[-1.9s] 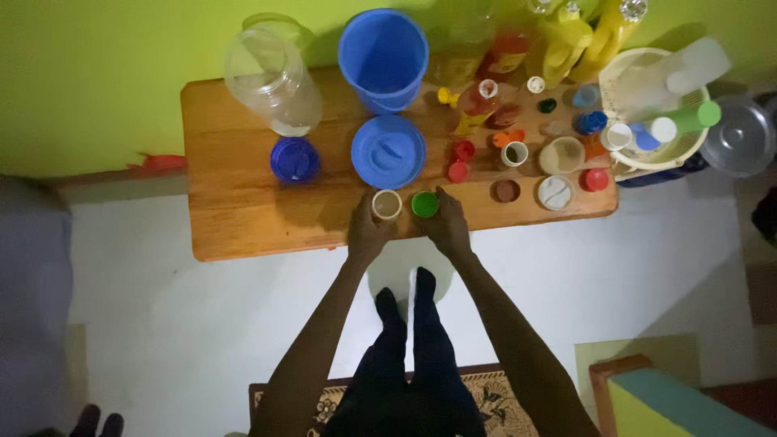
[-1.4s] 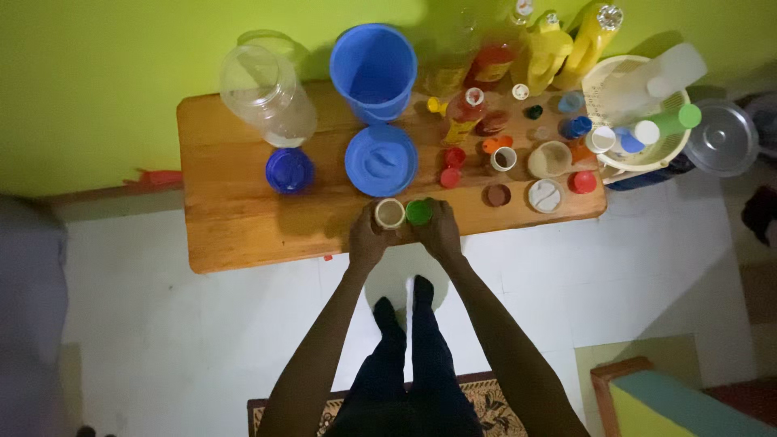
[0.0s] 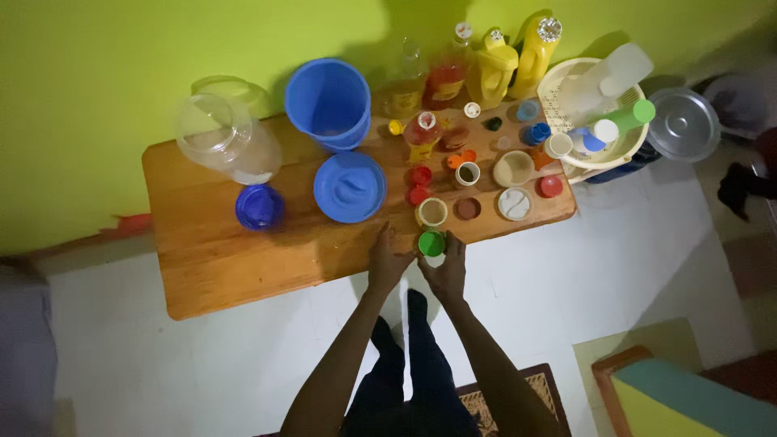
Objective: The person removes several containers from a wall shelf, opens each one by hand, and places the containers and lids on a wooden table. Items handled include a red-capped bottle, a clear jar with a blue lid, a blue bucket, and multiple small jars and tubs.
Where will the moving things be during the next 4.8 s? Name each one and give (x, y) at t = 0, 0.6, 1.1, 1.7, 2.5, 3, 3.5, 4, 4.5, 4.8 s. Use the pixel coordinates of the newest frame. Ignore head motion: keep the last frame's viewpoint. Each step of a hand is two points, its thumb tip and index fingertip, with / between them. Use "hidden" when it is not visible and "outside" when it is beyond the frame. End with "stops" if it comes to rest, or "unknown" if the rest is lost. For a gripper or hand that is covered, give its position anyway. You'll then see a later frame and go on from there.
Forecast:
left hand: (416, 249)/(389, 220) (394, 254)/(382, 232) (386, 227)/(372, 199) (360, 163)/(331, 106) unknown
right hand: (417, 255)/(448, 231) (436, 263)/(467, 240) (463, 235)/(493, 217) (410, 139)/(438, 91) unknown

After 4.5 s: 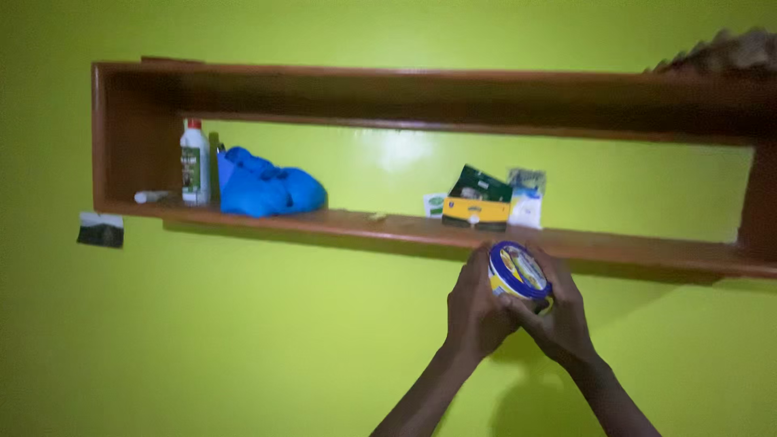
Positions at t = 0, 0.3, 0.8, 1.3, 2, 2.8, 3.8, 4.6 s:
yellow margarine tub: (510, 284) (465, 403) outside outside outside outside outside hidden
flat dark blue tub lid: (520, 269) (479, 398) outside outside outside outside outside hidden
left hand: (541, 305)/(495, 249) (501, 425)/(476, 378) outside outside outside outside outside (155, 282)/(138, 247)
right hand: (499, 298)/(529, 245) (464, 410)/(467, 361) outside outside outside outside outside (152, 273)/(166, 253)

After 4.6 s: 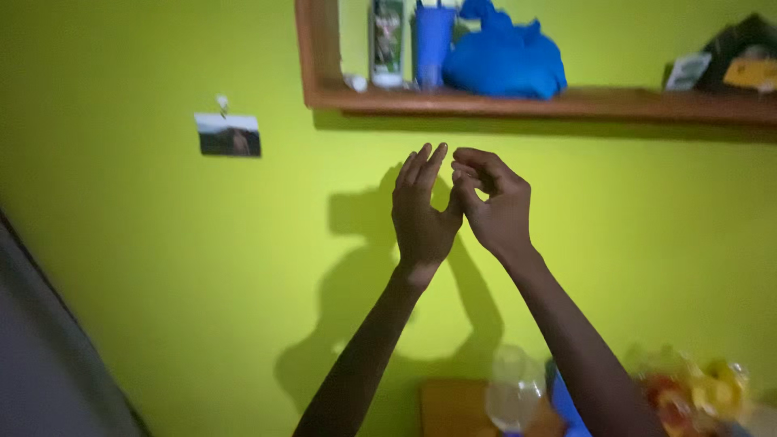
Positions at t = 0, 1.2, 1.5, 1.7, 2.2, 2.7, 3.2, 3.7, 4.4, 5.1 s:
white bottle with green label: (387, 40) outside outside outside outside outside (468, 68) (567, 161) (600, 395) outside
red bottle cap: hidden outside outside outside outside outside outside (631, 72) (667, 341) outside
small clear measuring cup: hidden (462, 28) (468, 10) outside (512, 8) (479, 31) (442, 40) (377, 56) (377, 56) hidden
left hand: (461, 184)/(442, 148) outside outside outside outside (467, 9)/outside (494, 85)/(465, 60) (596, 182)/(576, 141) (629, 429)/(632, 368) outside
right hand: (459, 175)/(462, 153) (458, 41)/(474, 23) (468, 25)/(487, 3) (473, 15)/outside (504, 26)/outside (478, 33)/(499, 22) (539, 1)/(538, 9) (592, 63)/(650, 100) (656, 299)/(687, 346) outside

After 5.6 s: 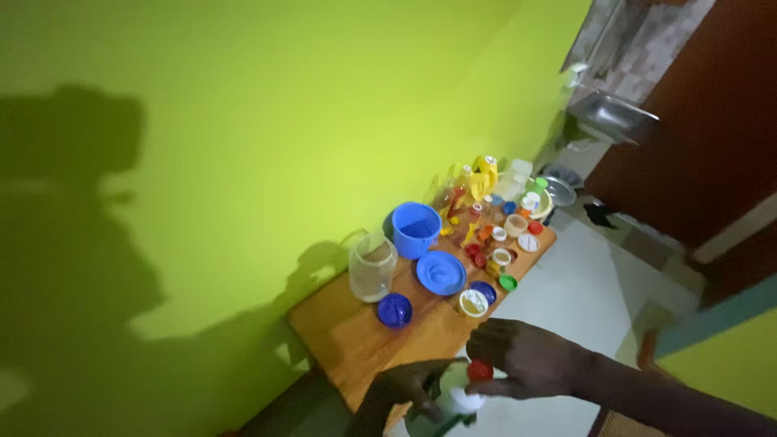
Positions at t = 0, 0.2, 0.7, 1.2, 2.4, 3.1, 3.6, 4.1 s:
white bottle with green label: (449, 397) (451, 391) (456, 357) (452, 315) (450, 256) (451, 260) (441, 251) (415, 262)
red bottle cap: (480, 370) (478, 366) (469, 344) (466, 293) (461, 210) (468, 213) (469, 201) (427, 216)
left hand: (432, 427)/(469, 392) (444, 412)/(467, 378) (465, 382)/(455, 347) (457, 335)/(454, 305) (459, 263)/(449, 238) (456, 271)/(453, 245) (447, 266)/(440, 232) (425, 274)/(417, 246)
right hand: (474, 397)/(480, 364) (480, 386)/(473, 360) (463, 352)/(474, 346) (463, 307)/(469, 292) (461, 222)/(458, 202) (486, 207)/(461, 200) (484, 197)/(456, 194) (438, 213)/(420, 209)

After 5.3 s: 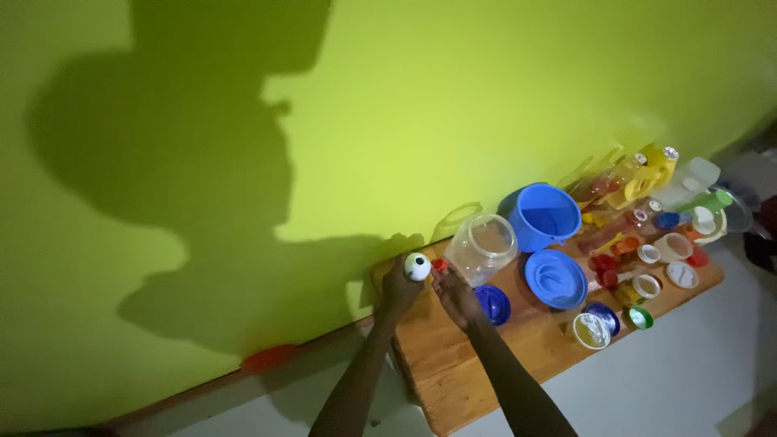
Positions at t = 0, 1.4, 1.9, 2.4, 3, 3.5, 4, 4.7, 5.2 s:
white bottle with green label: (415, 269) (397, 260) (397, 260) (397, 260) (397, 260) (397, 260) (397, 260) (397, 260) hidden
red bottle cap: (439, 265) (415, 314) (387, 294) (387, 294) (387, 294) (387, 294) (387, 294) (387, 294) hidden
left hand: (422, 275)/(410, 253) (408, 318)/(396, 300) (434, 382)/(421, 362) (525, 422)/(516, 398) (684, 414)/(684, 386) (723, 377)/(720, 355) (718, 365)/(707, 346) (704, 384)/(688, 361) (640, 358)/(626, 344)
right hand: (446, 271)/(443, 261) (411, 319)/(422, 304) (436, 378)/(445, 368) (521, 408)/(526, 421) (682, 397)/(678, 412) (709, 368)/(706, 387) (711, 357)/(713, 373) (701, 380)/(688, 380) (643, 356)/(631, 350)

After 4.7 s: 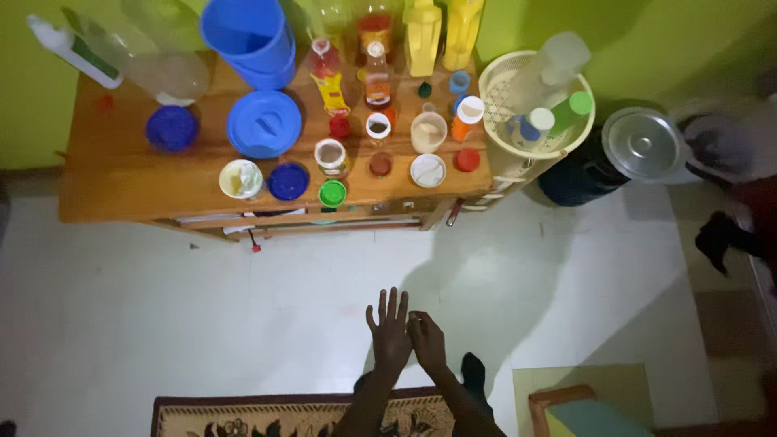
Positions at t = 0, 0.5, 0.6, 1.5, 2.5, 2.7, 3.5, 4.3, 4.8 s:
white rectangular container: hidden hidden hidden (413, 198) (413, 183) (411, 207) (350, 287) (303, 317) (309, 383)
white rectangular lid: hidden hidden hidden (413, 190) (412, 182) (411, 207) (350, 286) (294, 342) (281, 386)
left hand: (410, 324)/(403, 294) (428, 285)/(417, 265) (422, 271)/(412, 255) (399, 245)/(391, 234) (399, 262)/(386, 251) (398, 263)/(382, 253) (340, 298)/(346, 266) (302, 327)/(310, 299) (312, 410)/(320, 373)
right hand: (412, 319)/(412, 316) (428, 283)/(428, 275) (420, 272)/(420, 263) (398, 241)/(396, 237) (420, 186)/(424, 178) (423, 210)/(427, 197) (375, 274)/(371, 260) (318, 334)/(316, 330) (322, 339)/(325, 337)

